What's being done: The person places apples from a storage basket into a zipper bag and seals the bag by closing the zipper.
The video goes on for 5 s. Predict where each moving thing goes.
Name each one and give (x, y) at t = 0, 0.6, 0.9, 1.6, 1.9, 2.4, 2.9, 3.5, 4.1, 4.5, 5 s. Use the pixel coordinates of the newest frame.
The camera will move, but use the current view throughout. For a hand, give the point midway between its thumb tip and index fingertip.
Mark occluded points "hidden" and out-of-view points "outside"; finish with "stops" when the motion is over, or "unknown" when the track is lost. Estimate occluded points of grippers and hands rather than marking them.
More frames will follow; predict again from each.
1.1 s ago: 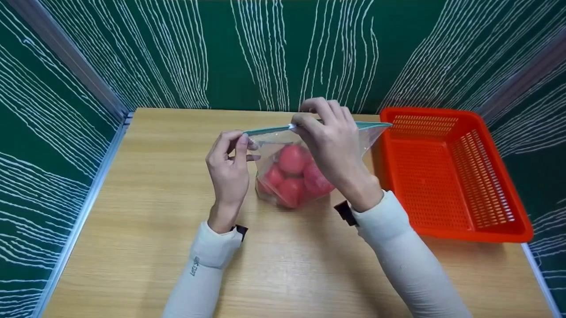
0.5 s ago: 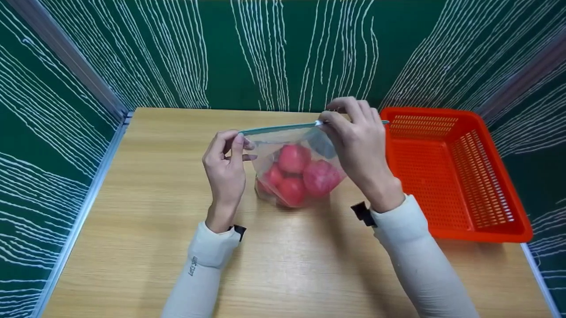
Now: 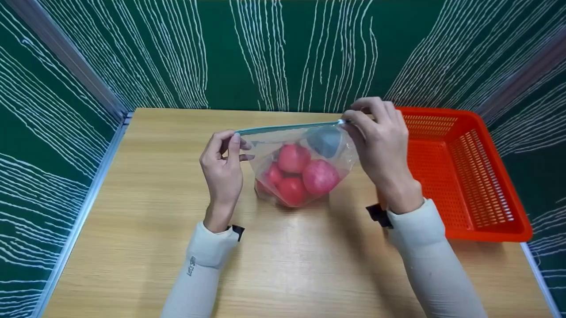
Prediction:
clear zipper bag of red apples with green dinosaur print: (301, 165) (301, 165) (301, 165) (302, 166) (301, 170) (302, 181) (303, 191) (305, 195) (305, 195) (304, 195) (305, 201)
left hand: (252, 135) (250, 135) (249, 135) (248, 138) (249, 144) (249, 170) (252, 204) (255, 183) (268, 175) stops
right hand: (354, 117) (372, 117) (380, 118) (391, 123) (395, 135) (401, 166) (399, 204) (391, 199) (348, 176) (336, 181) (338, 176)

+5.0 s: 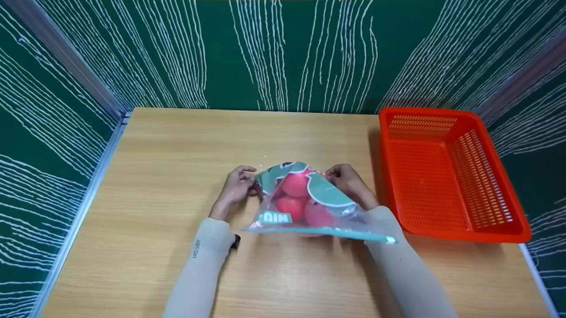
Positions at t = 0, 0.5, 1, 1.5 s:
left hand: (266, 174) (264, 157) (263, 141) unknown
right hand: (338, 177) (343, 159) (347, 142) unknown

